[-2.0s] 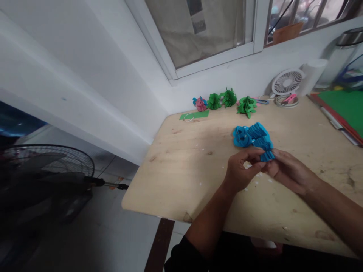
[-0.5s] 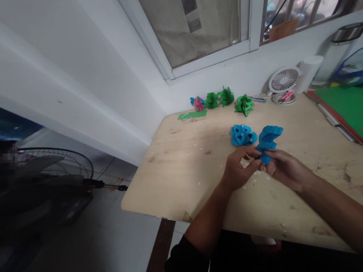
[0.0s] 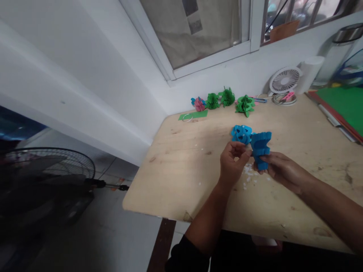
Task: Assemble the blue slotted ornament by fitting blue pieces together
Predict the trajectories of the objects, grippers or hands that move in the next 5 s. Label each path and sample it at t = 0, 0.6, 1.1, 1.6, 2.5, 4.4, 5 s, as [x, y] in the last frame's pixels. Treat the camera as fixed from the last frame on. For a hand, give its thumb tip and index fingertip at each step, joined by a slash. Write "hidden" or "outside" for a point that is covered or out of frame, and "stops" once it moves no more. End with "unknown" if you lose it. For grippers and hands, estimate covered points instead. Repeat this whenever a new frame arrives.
stack of blue paper cutouts: [261, 150] [255, 158] [252, 157] [256, 158] [268, 147] [265, 147] [266, 146]
left hand: [253, 151]/[246, 146] [254, 152]/[250, 146] [251, 150]/[248, 148] [253, 150]/[249, 147] [259, 153]/[251, 152] [252, 151]/[247, 152] [252, 152]/[248, 151]
right hand: [258, 156]/[257, 162] [250, 166]/[252, 168] [252, 163]/[251, 169] [251, 166]/[250, 165] [255, 154]/[258, 156] stops

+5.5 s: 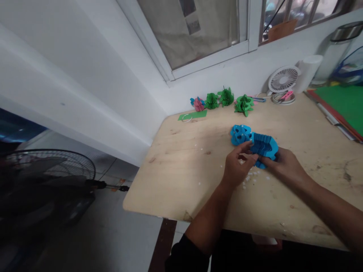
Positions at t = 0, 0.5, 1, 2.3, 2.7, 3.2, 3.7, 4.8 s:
stack of blue paper cutouts: [263, 149] [256, 149] [251, 151] [261, 150] [260, 150] [264, 152] [260, 152] [257, 155]
left hand: [258, 156]/[254, 143] [250, 150]/[251, 147] [251, 150]/[250, 146] [257, 153]/[255, 147] [260, 154]/[256, 146] [262, 157]/[257, 147] [250, 147]/[250, 147] [253, 155]/[254, 149]
right hand: [259, 156]/[261, 161] [255, 156]/[255, 157] [255, 154]/[253, 159] [257, 155]/[256, 154] [258, 151]/[255, 153] [259, 151]/[258, 150] [261, 150]/[256, 150] [255, 158]/[254, 155]

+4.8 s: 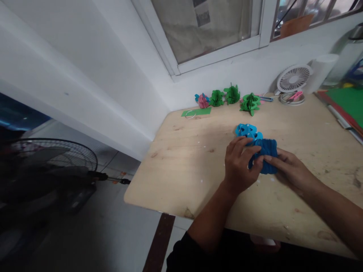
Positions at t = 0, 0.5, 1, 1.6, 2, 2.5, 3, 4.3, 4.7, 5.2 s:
stack of blue paper cutouts: [264, 156] [264, 159] [264, 161] [264, 163] [263, 164] [265, 163] [263, 162] stops
left hand: [260, 155]/[261, 150] [253, 150]/[255, 149] [253, 150]/[255, 150] [255, 151]/[256, 151] [253, 152]/[256, 152] [254, 151]/[256, 152] [251, 153]/[255, 155] [258, 153]/[259, 153] stops
right hand: [262, 158]/[261, 156] [260, 161]/[255, 159] [259, 162]/[253, 161] [261, 162]/[257, 164] [260, 162]/[256, 165] [264, 159]/[258, 163] [259, 162]/[254, 162] [260, 158]/[258, 160] stops

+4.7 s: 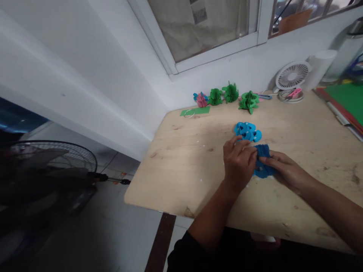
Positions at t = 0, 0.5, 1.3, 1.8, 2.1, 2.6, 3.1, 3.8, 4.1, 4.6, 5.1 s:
stack of blue paper cutouts: [263, 161] [263, 159] [260, 160] [262, 161] [263, 158] [271, 150] [270, 149] [270, 151] [270, 150] stops
left hand: [254, 151]/[257, 151] [255, 150]/[257, 150] [250, 153]/[255, 155] [252, 153]/[251, 154] [249, 151]/[250, 155] [250, 151]/[252, 151] [270, 159]/[268, 157] [271, 158]/[268, 158] [270, 158]/[267, 160] [270, 158]/[269, 158] [270, 159]/[270, 156]
right hand: [258, 157]/[256, 160] [259, 156]/[257, 158] [255, 158]/[253, 160] [261, 155]/[256, 157] [265, 150]/[261, 153] [272, 141]/[269, 142] [274, 142]/[270, 143] [272, 144]/[269, 145] [273, 142]/[270, 144] stops

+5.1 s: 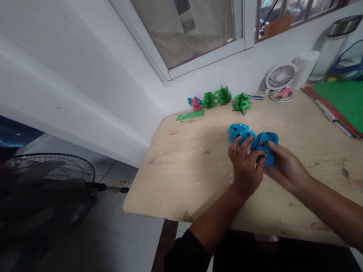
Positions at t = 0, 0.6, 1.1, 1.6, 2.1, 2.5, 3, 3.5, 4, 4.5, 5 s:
stack of blue paper cutouts: [265, 148] [266, 148] [264, 149] [269, 145] [268, 147] [263, 152] [261, 153] [261, 155] [258, 157] stops
left hand: [263, 158]/[264, 155] [263, 159]/[266, 159] [263, 157]/[263, 157] [269, 164]/[266, 167] [253, 156]/[252, 151] [258, 157]/[253, 147] [260, 158]/[252, 146] [251, 152]/[256, 150] stops
right hand: [266, 141]/[262, 143] [266, 140]/[261, 143] [265, 141]/[261, 142] [272, 135]/[267, 138] [269, 138]/[265, 140] [263, 144]/[259, 147] [262, 144]/[257, 147] [256, 150]/[255, 151] [251, 156]/[252, 157] [252, 156]/[253, 160] [254, 157]/[253, 160]

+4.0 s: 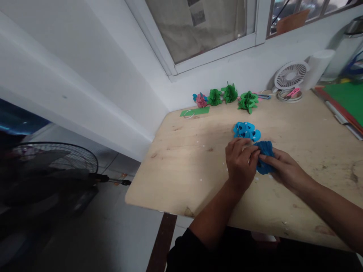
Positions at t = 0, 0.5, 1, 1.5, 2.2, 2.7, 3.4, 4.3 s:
stack of blue paper cutouts: [264, 157] [263, 158] [263, 159] [263, 160] [263, 160] [266, 157] [276, 148] [274, 150]
left hand: [257, 149]/[259, 149] [258, 150]/[260, 150] [259, 151]/[261, 150] [257, 151]/[260, 153] [257, 151]/[259, 152] [250, 150]/[250, 151] [265, 156]/[260, 155] [275, 160]/[269, 152]
right hand: [257, 156]/[257, 156] [258, 156]/[258, 160] [260, 156]/[258, 159] [259, 156]/[257, 161] [258, 157]/[256, 160] [260, 154]/[258, 154] [271, 141]/[272, 146] [274, 141]/[270, 149]

